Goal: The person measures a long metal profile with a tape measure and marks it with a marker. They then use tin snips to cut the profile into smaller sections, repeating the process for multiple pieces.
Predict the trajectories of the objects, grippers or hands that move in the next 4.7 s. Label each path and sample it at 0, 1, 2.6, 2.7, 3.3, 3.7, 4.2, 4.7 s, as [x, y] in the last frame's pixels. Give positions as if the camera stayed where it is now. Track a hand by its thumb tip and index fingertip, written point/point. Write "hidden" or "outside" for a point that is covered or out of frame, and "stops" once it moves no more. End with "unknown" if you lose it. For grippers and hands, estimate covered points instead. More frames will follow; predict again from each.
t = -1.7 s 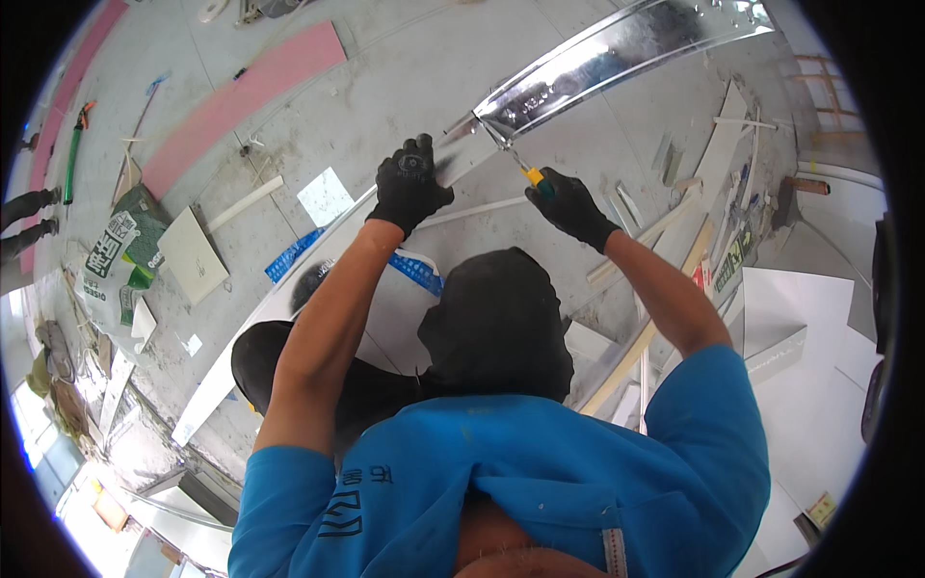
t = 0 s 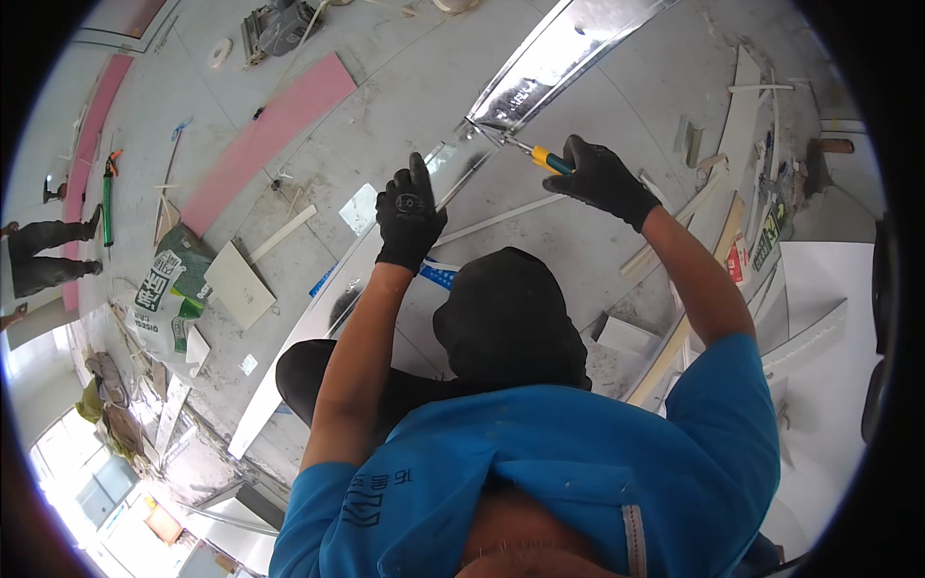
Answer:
yellow and green tin snips: [535, 152] [548, 213] [504, 193] [513, 199] [516, 219] [512, 221] [519, 220] [525, 226]
long shiny metal profile: [347, 275] [315, 302] [296, 257] [306, 253] [324, 252] [324, 250] [329, 258] [348, 270]
short metal profile offcut: [571, 43] [571, 43] [444, 39] [464, 54] [469, 107] [475, 112] [481, 115] [480, 120]
left hand: [440, 208]/[412, 155] [420, 187]/[398, 139] [293, 225]/[311, 175] [294, 219]/[315, 174] [339, 193]/[338, 188] [339, 199]/[336, 190] [329, 215]/[351, 200] [341, 227]/[360, 219]
right hand: [548, 179]/[573, 173] [542, 231]/[545, 236] [508, 232]/[504, 210] [509, 231]/[505, 207] [528, 270]/[510, 237] [537, 281]/[512, 246] [538, 273]/[516, 244] [543, 280]/[528, 266]

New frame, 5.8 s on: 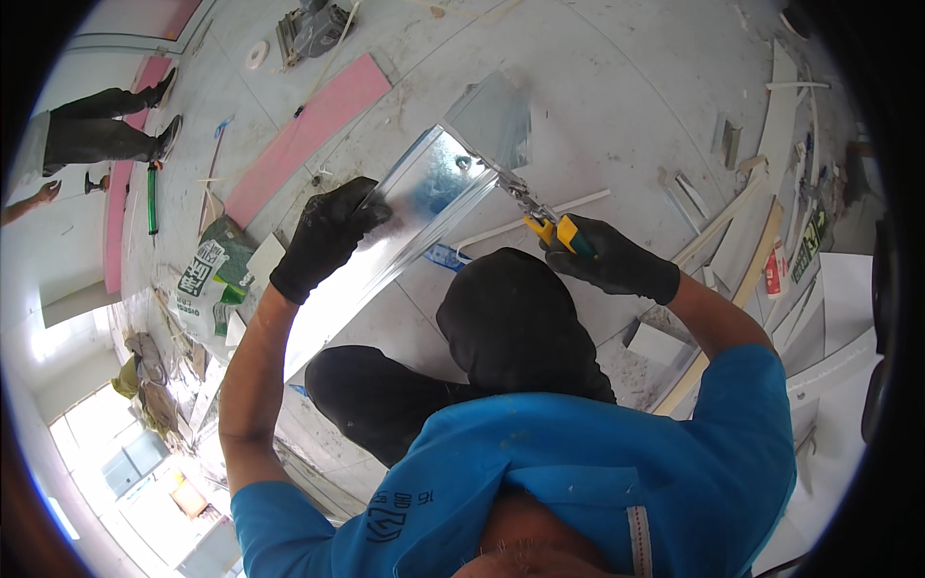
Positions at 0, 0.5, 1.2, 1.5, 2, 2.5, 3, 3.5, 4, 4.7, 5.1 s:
yellow and green tin snips: [542, 217] [559, 152] [578, 193] hidden hidden hidden hidden [570, 247] stops
long shiny metal profile: [369, 263] [343, 285] [327, 280] [327, 292] [279, 290] [306, 275] [282, 311] [165, 335] [70, 419] [303, 234] [338, 251]
short metal profile offcut: [491, 116] [527, 70] [567, 22] stops
left hand: [369, 217]/[378, 203] [389, 192]/[392, 188] [406, 162]/[398, 155] [406, 162]/[396, 152] [245, 347]/[245, 363] [273, 349]/[271, 329] [236, 361]/[232, 360] [149, 424]/[152, 417] [91, 376]/[96, 364] [300, 314]/[311, 322] [289, 270]/[307, 241]
right hand: [548, 265]/[547, 247] [550, 176]/[551, 174] [572, 196]/[582, 183] [466, 177]/[456, 146] [453, 38]/[428, 50] outside outside [318, 111]/[345, 114] [229, 188]/[247, 176] [428, 42]/[359, 49] [435, 78]/[411, 81]

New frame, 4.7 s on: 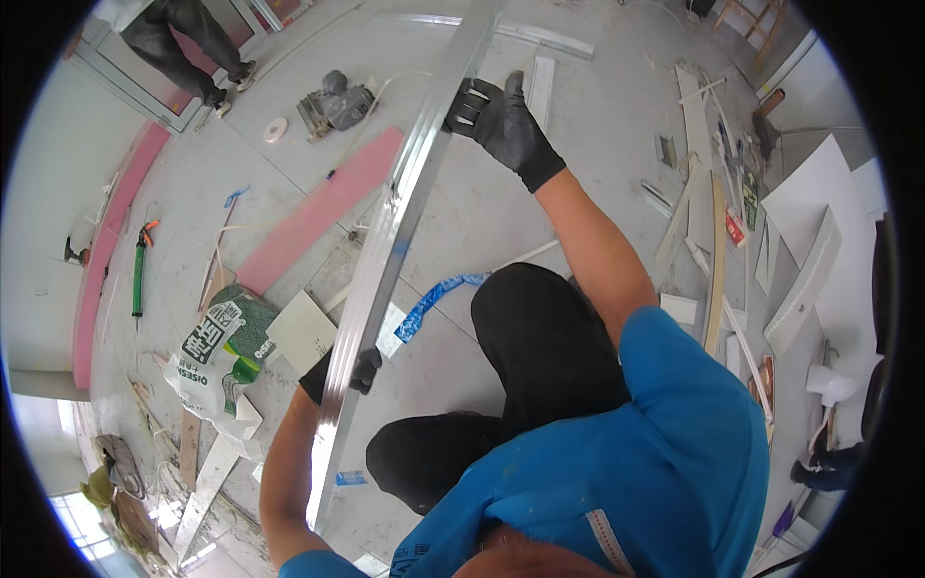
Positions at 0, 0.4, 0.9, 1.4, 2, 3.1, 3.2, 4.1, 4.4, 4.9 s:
yellow and green tin snips: [589, 250] [589, 250] [589, 250] [582, 247] hidden hidden hidden [534, 209] stops
long shiny metal profile: [393, 231] [404, 268] [433, 269] [460, 253] [454, 267] [424, 274] [421, 278] [437, 247] [444, 256] [444, 263]
left hand: [359, 349]/[370, 361] [354, 292]/[363, 273] [437, 299]/[405, 264] [459, 297]/[443, 262] [471, 280]/[444, 266] [460, 271]/[434, 259] [458, 274]/[432, 262] [450, 268]/[424, 250] [454, 276]/[432, 250] [463, 272]/[446, 252]
right hand: [516, 73]/[453, 82] [488, 118]/[465, 123] [558, 195]/[564, 186] [586, 283]/[584, 255] [584, 292]/[571, 300] [586, 301]/[575, 306] [580, 294]/[568, 298] [543, 251]/[526, 237] [537, 246]/[517, 238] [540, 247]/[520, 231]

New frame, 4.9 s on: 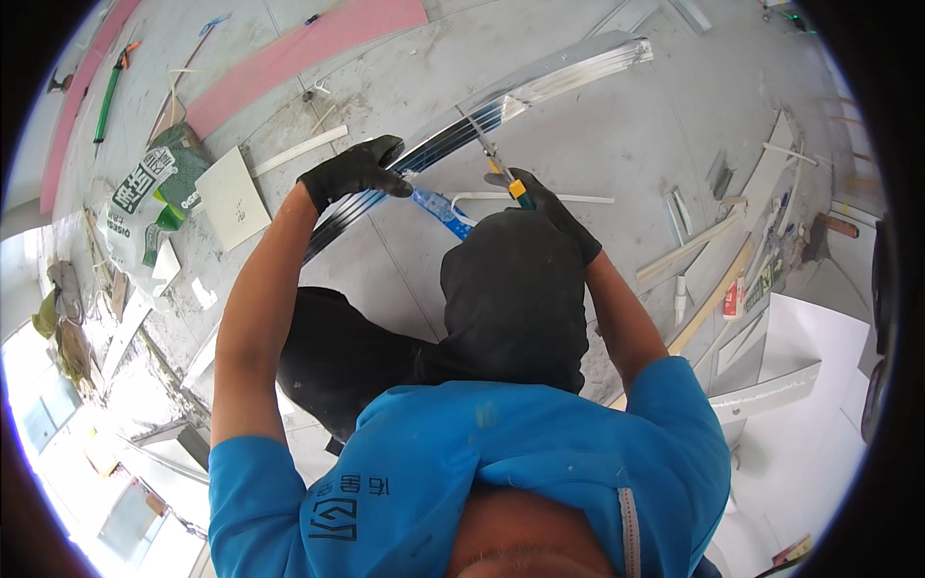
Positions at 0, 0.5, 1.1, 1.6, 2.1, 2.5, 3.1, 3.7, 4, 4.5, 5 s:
yellow and green tin snips: [503, 171] [507, 171] [506, 170] [509, 169] [511, 186] [510, 194] [503, 200] [488, 180] [483, 176] [476, 170] [473, 173]
long shiny metal profile: [376, 181] [365, 188] [365, 186] [368, 191] [403, 202] [409, 206] [412, 206] [388, 231] stops
left hand: [406, 189]/[404, 152] [399, 199]/[405, 143] [403, 199]/[411, 136] [405, 207]/[408, 146] [428, 213]/[429, 162] [426, 199]/[431, 165] [420, 243]/[420, 208] [384, 152]/[374, 110] [304, 0]/outside [301, 14]/outside [304, 54]/[285, 17]
right hand: [510, 204]/[498, 170] [511, 205]/[500, 171] [512, 210]/[503, 169] [520, 208]/[510, 183] [514, 217]/[510, 207] [512, 211]/[516, 199] [500, 219]/[500, 195] [487, 195]/[486, 189] [473, 188]/[479, 180] stops

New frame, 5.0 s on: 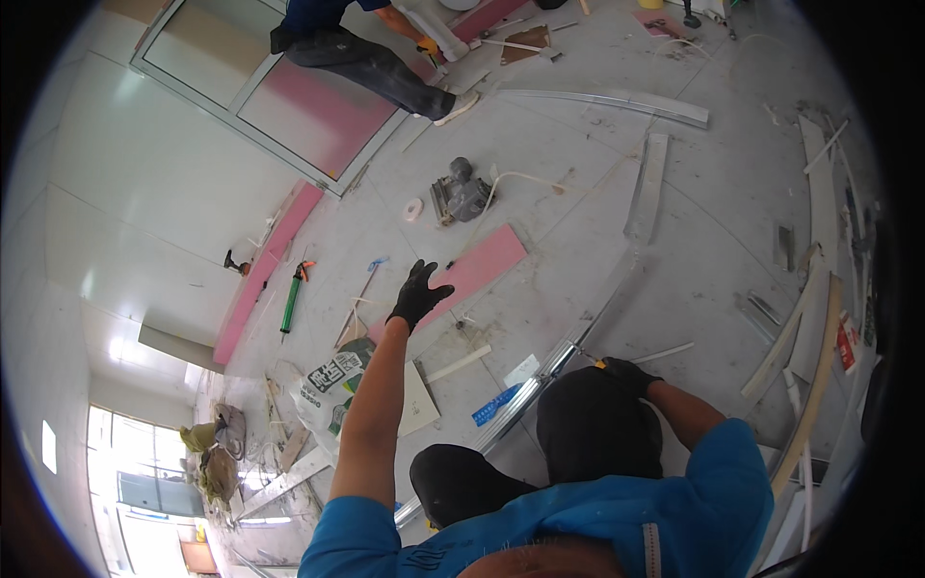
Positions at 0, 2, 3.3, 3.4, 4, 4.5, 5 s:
yellow and green tin snips: [594, 361] hidden [597, 353] [595, 354] [595, 366] [603, 366] [611, 354]
left hand: [450, 291]/[431, 264] [338, 248]/[325, 230] [285, 238]/[274, 221] [289, 240]/[279, 223] [333, 242]/[325, 225] [501, 361]/[484, 322] [575, 385]/[574, 348]
right hand: [601, 373]/[603, 367] [597, 350]/[601, 345] [600, 370]/[604, 364] [601, 370]/[604, 364] [599, 380]/[604, 364] [611, 378]/[607, 381] [626, 364]/[619, 373]

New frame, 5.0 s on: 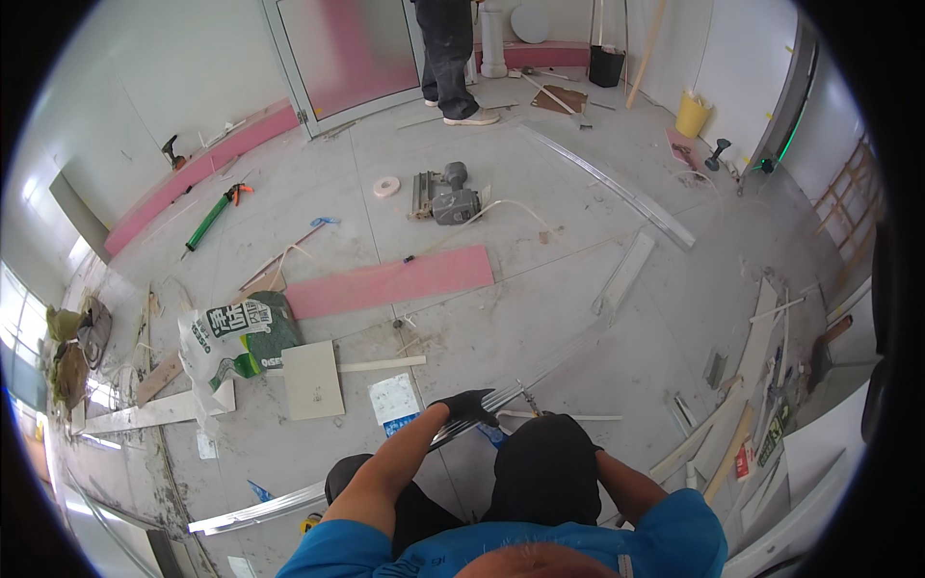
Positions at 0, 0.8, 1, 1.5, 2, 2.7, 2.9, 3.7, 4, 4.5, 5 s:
yellow and green tin snips: [533, 406] [576, 392] [589, 393] [584, 420] [531, 426] stops
long shiny metal profile: [441, 433] [446, 457] [452, 462] [446, 460] [449, 433] [458, 427] [453, 429] stops
left hand: [495, 425]/[498, 389] [536, 423]/[535, 381] [543, 429]/[542, 387] [539, 441]/[532, 398] [498, 435]/[491, 399] [491, 425]/[482, 395] [491, 424]/[482, 399] [497, 423]/[487, 404] stops
right hand: [547, 419]/[534, 425] [587, 442]/[588, 438] [598, 445]/[601, 438] [585, 454]/[588, 444] [539, 441]/[540, 425] [536, 453]/[534, 424] [538, 452]/[533, 425] [540, 456]/[536, 430] stops

